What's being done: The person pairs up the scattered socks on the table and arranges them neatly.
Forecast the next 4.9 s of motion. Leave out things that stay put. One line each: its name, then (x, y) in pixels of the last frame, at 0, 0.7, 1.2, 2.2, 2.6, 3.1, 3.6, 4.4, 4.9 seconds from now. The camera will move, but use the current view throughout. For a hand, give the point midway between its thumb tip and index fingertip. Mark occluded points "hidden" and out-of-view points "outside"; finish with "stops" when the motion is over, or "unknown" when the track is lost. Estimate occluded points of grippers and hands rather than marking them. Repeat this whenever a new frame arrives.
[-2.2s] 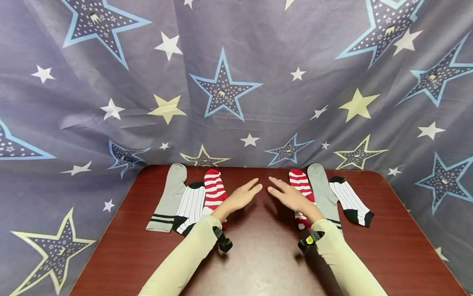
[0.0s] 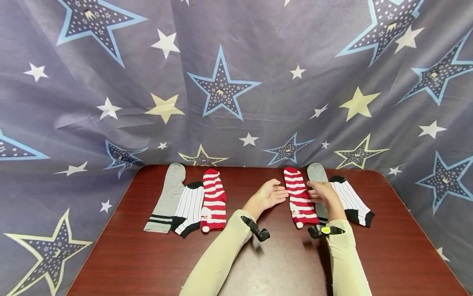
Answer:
red and white striped Santa sock: (299, 197) (287, 195) (270, 190) (256, 171) (259, 169) (263, 167) (264, 168) (262, 170) (264, 174)
left hand: (276, 186) (274, 184) (267, 174) (243, 158) (236, 159) (233, 163) (230, 163) (227, 164) (229, 171)
right hand: (302, 184) (281, 186) (267, 180) (267, 185) (278, 174) (285, 166) stops

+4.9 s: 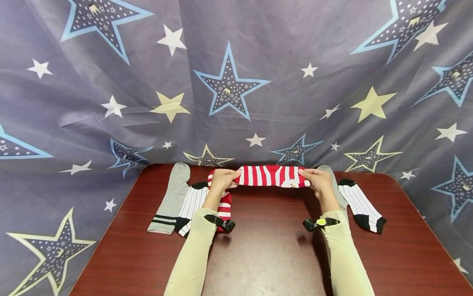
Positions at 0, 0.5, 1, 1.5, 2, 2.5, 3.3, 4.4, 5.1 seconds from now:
red and white striped Santa sock: (271, 176) (270, 177) (270, 175) (270, 179) (270, 182) (269, 185) (268, 187) stops
left hand: (234, 171) (233, 172) (233, 172) (233, 174) (235, 177) (236, 178) (235, 182) stops
right hand: (292, 171) (293, 172) (294, 171) (292, 173) (291, 174) (290, 176) (289, 179) (292, 189) (293, 189)

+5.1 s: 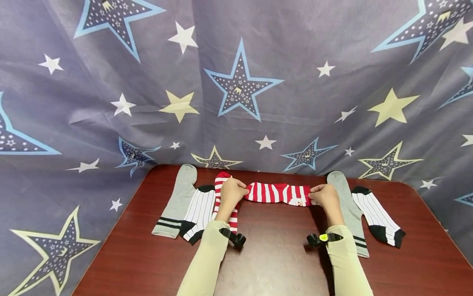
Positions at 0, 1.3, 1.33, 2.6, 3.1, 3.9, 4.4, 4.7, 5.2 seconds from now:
red and white striped Santa sock: (218, 198) (218, 198) (218, 198) (218, 198) (225, 206) (227, 205) (227, 204) (231, 204) (240, 198)
left hand: (242, 188) (209, 182) (209, 182) (211, 194) (216, 197) (218, 190) (223, 192) (226, 190) (235, 184)
right hand: (303, 195) (252, 189) (251, 190) (238, 197) (238, 196) (237, 198) (236, 196) (234, 198) (244, 189)

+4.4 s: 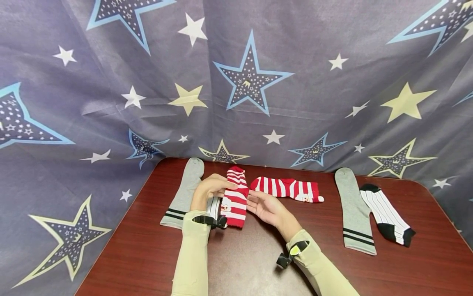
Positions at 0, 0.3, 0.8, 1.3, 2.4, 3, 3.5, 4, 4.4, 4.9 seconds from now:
red and white striped Santa sock: (236, 197) (239, 197) (248, 191) (254, 188) (252, 179) (251, 174) (255, 173) (265, 171) (276, 171) (285, 173)
left hand: (230, 186) (233, 185) (241, 178) (251, 177) (239, 164) (234, 163) (230, 164) (233, 163) (239, 164) (246, 169)
right hand: (242, 191) (241, 192) (250, 184) (252, 183) (255, 191) (263, 187) (270, 184) (284, 174) (297, 169) (309, 168)

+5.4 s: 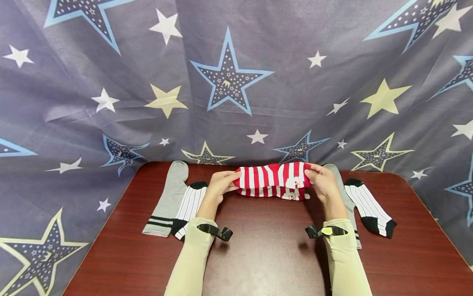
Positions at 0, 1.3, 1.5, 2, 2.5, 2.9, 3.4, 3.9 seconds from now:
red and white striped Santa sock: (273, 175) (272, 183) (272, 183) (272, 185) stops
left hand: (235, 174) (234, 180) (234, 180) (234, 181) (230, 181) stops
right hand: (297, 168) (296, 178) (296, 179) (295, 182) stops

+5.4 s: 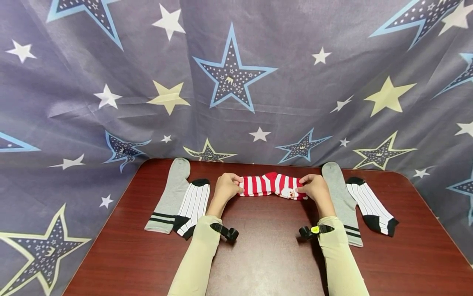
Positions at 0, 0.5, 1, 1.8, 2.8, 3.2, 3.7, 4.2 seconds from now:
red and white striped Santa sock: (272, 187) (267, 187) (263, 187) (261, 183) stops
red and white striped Santa sock: (271, 183) (267, 183) (262, 182) (260, 178) stops
left hand: (237, 186) (232, 185) (227, 184) (225, 180) (238, 169) (278, 178) (306, 195) (315, 202)
right hand: (292, 186) (288, 185) (283, 184) (281, 180) (297, 175) (328, 180) (353, 198) (350, 204)

